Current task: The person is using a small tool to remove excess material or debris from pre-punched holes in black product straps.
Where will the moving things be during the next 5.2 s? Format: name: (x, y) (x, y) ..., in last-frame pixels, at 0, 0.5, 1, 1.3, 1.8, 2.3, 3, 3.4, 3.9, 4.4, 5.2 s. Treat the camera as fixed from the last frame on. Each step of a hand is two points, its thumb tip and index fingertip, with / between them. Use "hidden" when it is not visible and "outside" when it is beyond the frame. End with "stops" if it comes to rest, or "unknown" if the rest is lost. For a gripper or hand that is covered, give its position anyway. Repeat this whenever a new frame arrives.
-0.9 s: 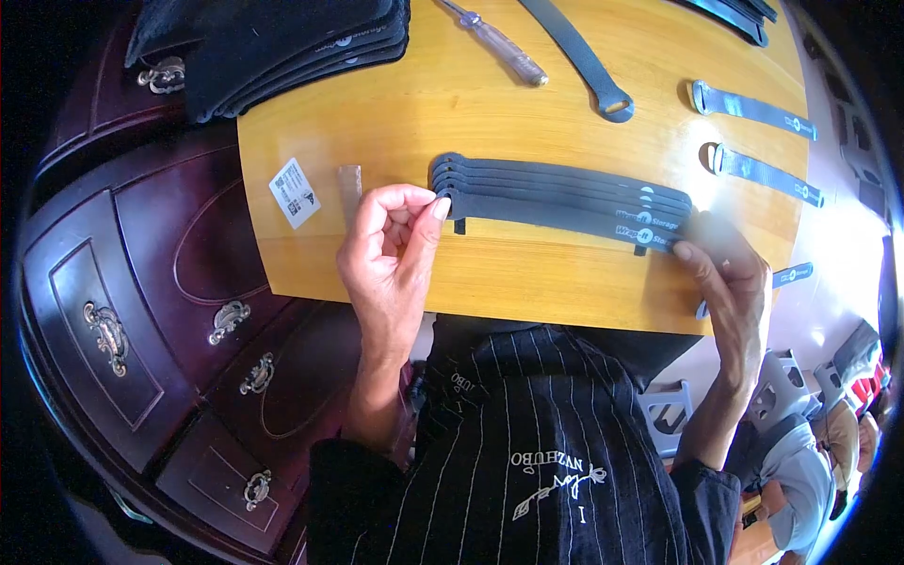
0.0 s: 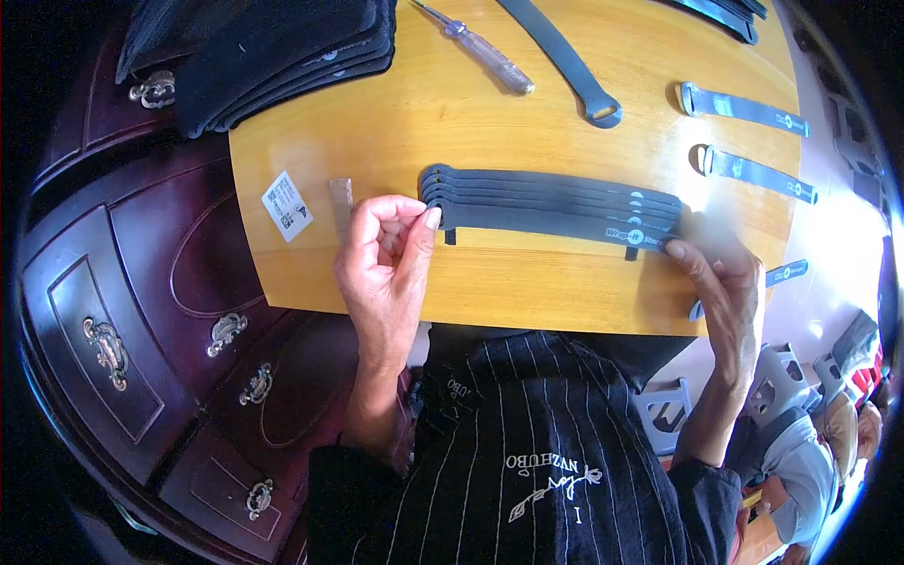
black cable strap with logo: (551, 42) (551, 42) (551, 42) (551, 42) (523, 10) (530, 11) (652, 175) (709, 319) (593, 303) (558, 255) (546, 230)
left hand: (432, 213)/(416, 210) (423, 210)/(407, 210) (421, 210)/(413, 208) (420, 220)/(418, 212) (453, 240)/(451, 230) (560, 251)/(556, 239) (585, 298)/(583, 253) (584, 337)/(545, 261) (457, 297)/(470, 284) (430, 244)/(418, 225) (433, 223)/(418, 214)
right hand: (673, 242)/(682, 252) (663, 241)/(675, 249) (659, 238)/(682, 247) (662, 235)/(688, 242) (555, 57)/(583, 51) (559, 53)/(572, 46) (641, 217)/(680, 121) (673, 319)/(672, 284) (683, 310)/(678, 288) (661, 293)/(677, 288) (671, 255)/(683, 261)

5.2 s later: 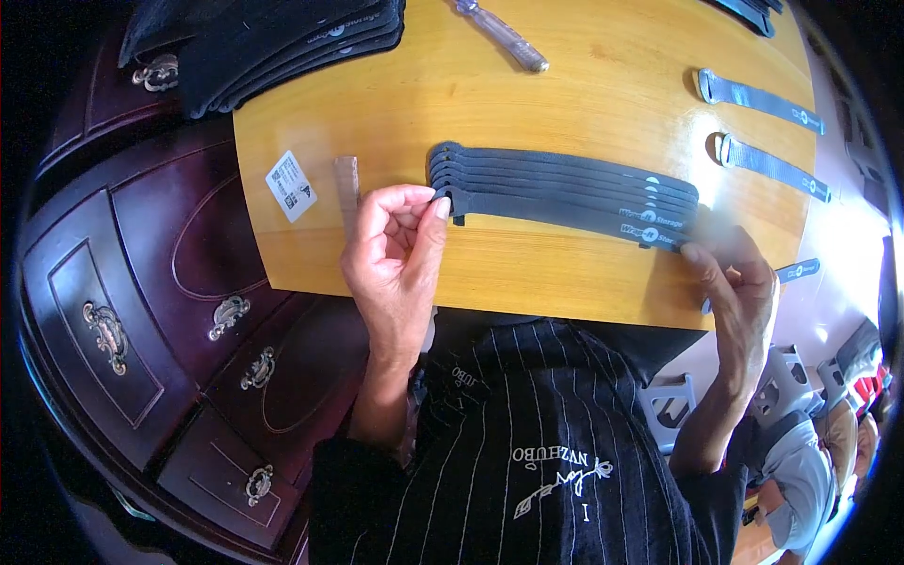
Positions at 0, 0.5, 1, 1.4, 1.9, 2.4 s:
black cable strap with logo: (562, 215) (562, 217) (565, 216) (573, 212) stops
black cable strap with logo: (784, 275) (784, 275) (784, 275) (784, 275) (784, 275) (743, 325)
right hand: (687, 248)/(699, 255) (679, 249)/(690, 252) (681, 243)/(692, 251) (685, 231)/(705, 241) (713, 275)/(728, 266) (672, 324)/(687, 317)

